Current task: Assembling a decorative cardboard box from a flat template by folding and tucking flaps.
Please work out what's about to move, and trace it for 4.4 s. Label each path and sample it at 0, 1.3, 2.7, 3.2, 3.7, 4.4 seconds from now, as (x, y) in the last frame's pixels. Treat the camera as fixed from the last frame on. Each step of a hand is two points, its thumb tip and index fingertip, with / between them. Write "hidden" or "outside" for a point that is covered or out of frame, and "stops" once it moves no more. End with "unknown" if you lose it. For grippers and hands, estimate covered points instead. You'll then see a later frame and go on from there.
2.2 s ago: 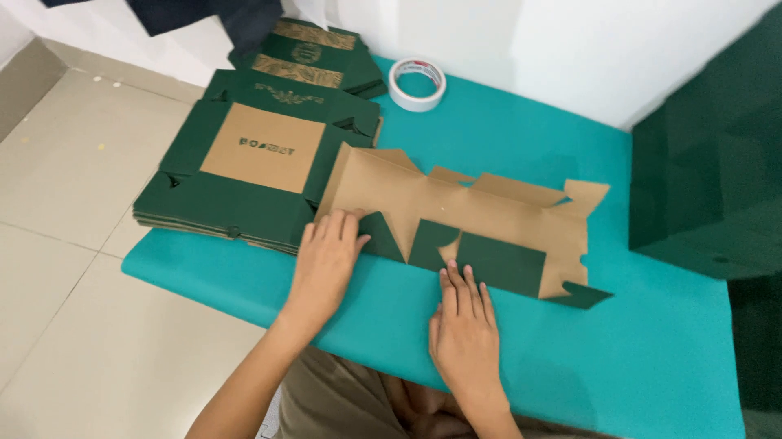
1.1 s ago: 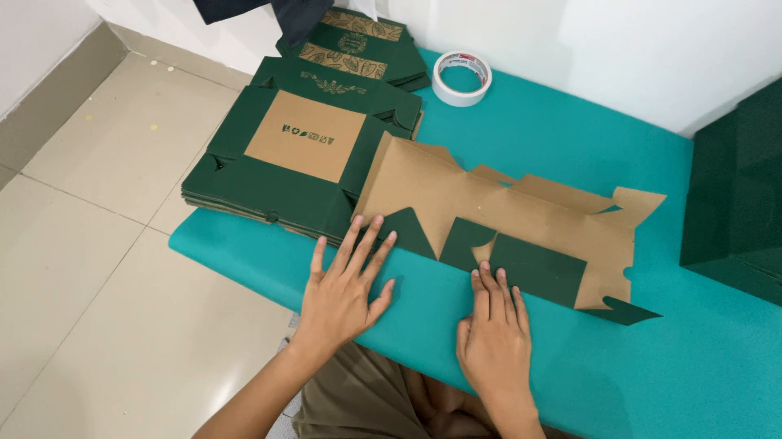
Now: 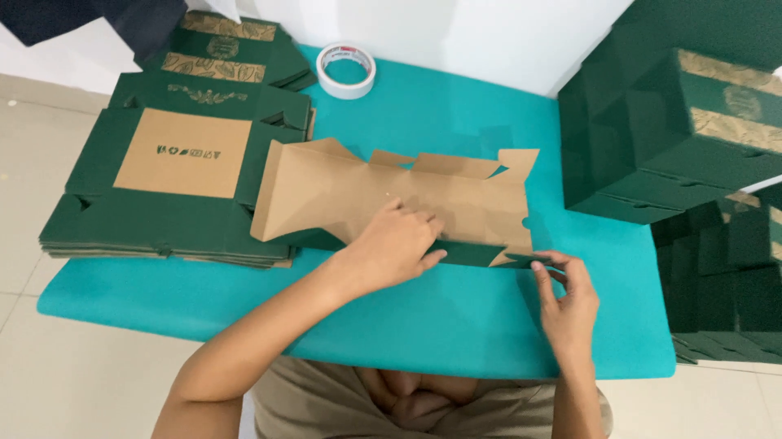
green and tan cardboard box: (403, 198) (401, 200) (395, 199) (392, 202) (385, 202) (392, 195)
left hand: (441, 254)/(434, 230) (449, 244)/(441, 247) (378, 249)/(371, 214) (377, 265)/(384, 257) (389, 262)/(395, 258) (418, 250)/(436, 247)
right hand: (536, 265)/(543, 257) (507, 252)/(507, 248) (484, 252)/(477, 242) (479, 252)/(480, 256) (474, 253)/(473, 255) (471, 258)/(471, 263)

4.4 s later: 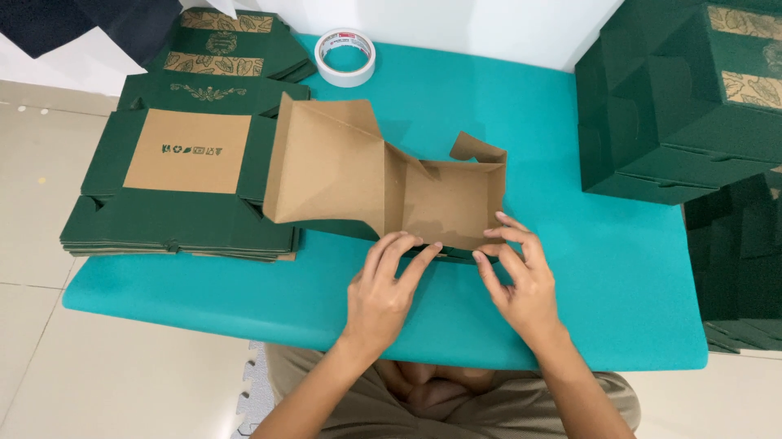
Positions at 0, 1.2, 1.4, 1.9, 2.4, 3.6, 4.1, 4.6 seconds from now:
green and tan cardboard box: (393, 187) (411, 189) (413, 191) (404, 177) (459, 189) (454, 184) (464, 191) (462, 190)
left hand: (421, 242)/(439, 239) (441, 263)/(461, 230) (449, 299)/(455, 257) (423, 272)/(396, 226) (363, 199)/(390, 164) (387, 254)/(381, 247) (389, 252)/(381, 243) (396, 275)/(401, 253)
right hand: (478, 248)/(479, 254) (475, 249)/(476, 249) (489, 240)/(490, 220) (519, 205)/(510, 182) (433, 314)/(432, 273) (489, 249)/(497, 238) (503, 266)/(506, 256) (478, 251)/(485, 241)

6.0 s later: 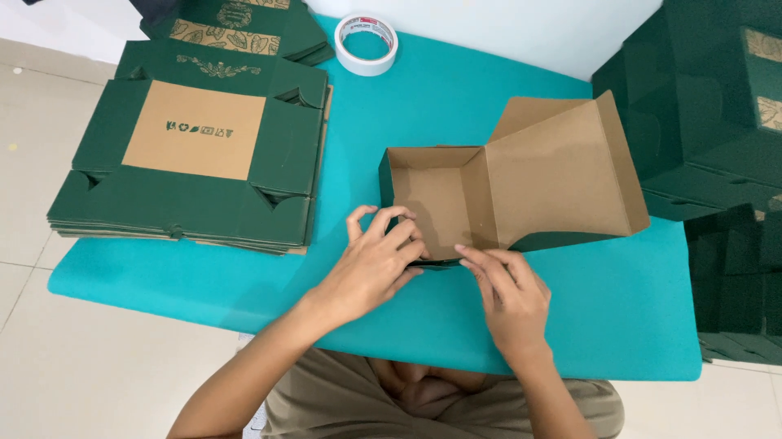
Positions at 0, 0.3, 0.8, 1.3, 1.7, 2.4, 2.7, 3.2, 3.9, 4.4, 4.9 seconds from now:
green and tan cardboard box: (484, 195) (486, 194) (486, 189) (484, 193) (482, 190) (473, 182) (467, 201) (464, 204) (467, 209) (467, 212) (468, 230)
left hand: (421, 266)/(413, 256) (422, 268)/(423, 254) (405, 264)/(400, 253) (403, 267)/(396, 259) (408, 273)/(418, 257) (436, 287)/(442, 262) (365, 235)/(361, 187) (395, 266)/(385, 214) (392, 134)/(384, 102) (396, 158)/(419, 109) (400, 211)/(409, 167)
right hand: (469, 253)/(467, 251) (466, 255)/(454, 248) (461, 262)/(466, 253) (462, 262)/(465, 256) (460, 264)/(462, 256) (464, 265)/(469, 255) (501, 261)/(495, 265) (509, 261)/(523, 222) (584, 167)/(604, 122) (565, 194)/(587, 137) (533, 223)/(600, 183)

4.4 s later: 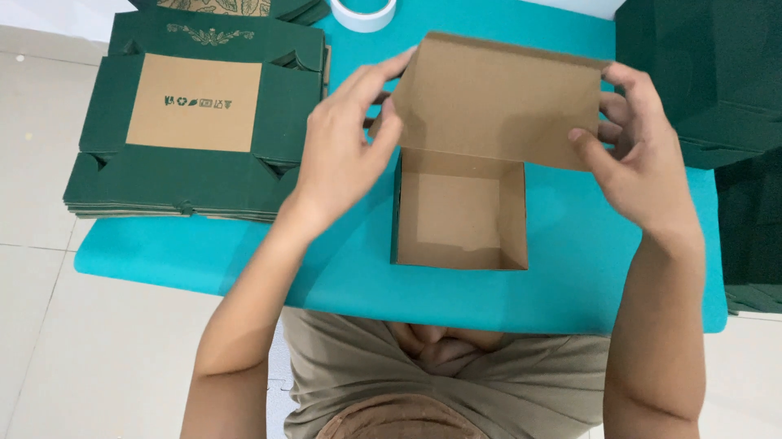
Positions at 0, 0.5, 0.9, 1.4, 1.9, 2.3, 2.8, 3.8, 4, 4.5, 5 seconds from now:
green and tan cardboard box: (470, 165) (471, 183) (470, 192) (467, 191) (470, 204) (465, 209) (465, 210) stops
left hand: (390, 108)/(412, 49) (398, 165)/(403, 114) (383, 155)/(408, 115) (378, 158)/(399, 119) (386, 232)/(389, 190) (390, 244)/(388, 197) (394, 245)/(392, 202) (400, 269)/(405, 209) (411, 266)/(411, 218) stops
right hand: (576, 139)/(600, 71) (541, 173)/(614, 122) (501, 161)/(618, 139) (506, 156)/(606, 143) (551, 239)/(551, 217) (537, 244)/(539, 224) (529, 257)/(534, 235) (544, 295)/(510, 238) (509, 271)/(506, 242) (507, 270)/(503, 245) (518, 268)/(500, 245)

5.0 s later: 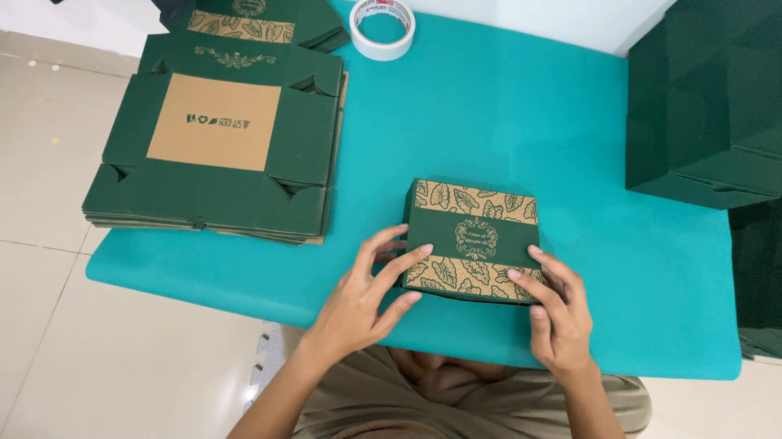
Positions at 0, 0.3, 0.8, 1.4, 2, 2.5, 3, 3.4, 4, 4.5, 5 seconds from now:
green and tan cardboard box: (474, 240) (473, 240) (478, 236) (476, 231) (480, 238) (506, 230) outside outside outside outside hidden
left hand: (421, 293)/(427, 249) (415, 289)/(425, 246) (450, 227)/(461, 191) (463, 225)/(464, 170) (378, 290)/(399, 235) (417, 290)/(430, 229) (679, 195)/(668, 122) outside outside outside (379, 194)/(385, 172)
right hand: (531, 300)/(514, 275) (525, 301)/(508, 275) (527, 243)/(531, 197) (482, 230)/(500, 179) (577, 327)/(551, 257) (606, 312)/(557, 248) outside outside outside outside (622, 202)/(626, 183)

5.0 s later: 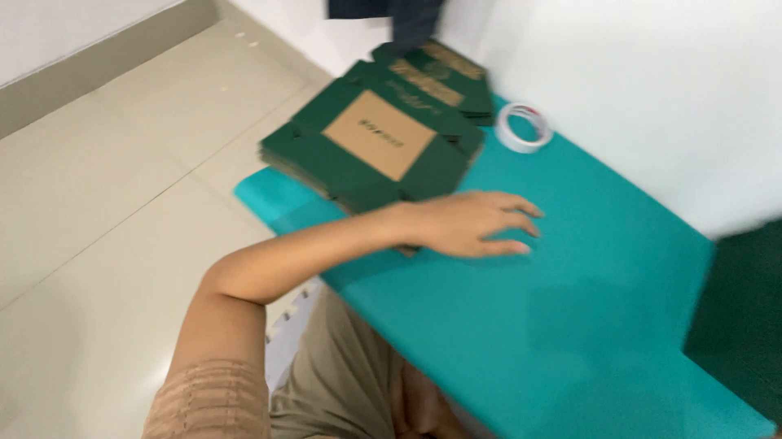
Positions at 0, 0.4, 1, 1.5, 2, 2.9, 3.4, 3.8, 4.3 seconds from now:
flat green and tan box template: (389, 122) (389, 122) (389, 122) (389, 122) (402, 122) (516, 172) (546, 304) (540, 309) (541, 301)
left hand: (519, 249)/(525, 236) (364, 235)/(404, 188) (359, 232)/(414, 201) (374, 227)/(413, 197) (374, 182)/(410, 159) (446, 202)/(498, 179) (484, 357)/(490, 374) (421, 362)/(412, 300) (475, 414)/(510, 340)
right hand: (717, 374)/(729, 359) (487, 353)/(492, 316) (478, 357)/(487, 314) (476, 354)/(484, 313) (478, 350)/(485, 310) (509, 335)/(536, 291) (596, 374)/(641, 340) (593, 389)/(621, 344) (533, 409)/(561, 358)

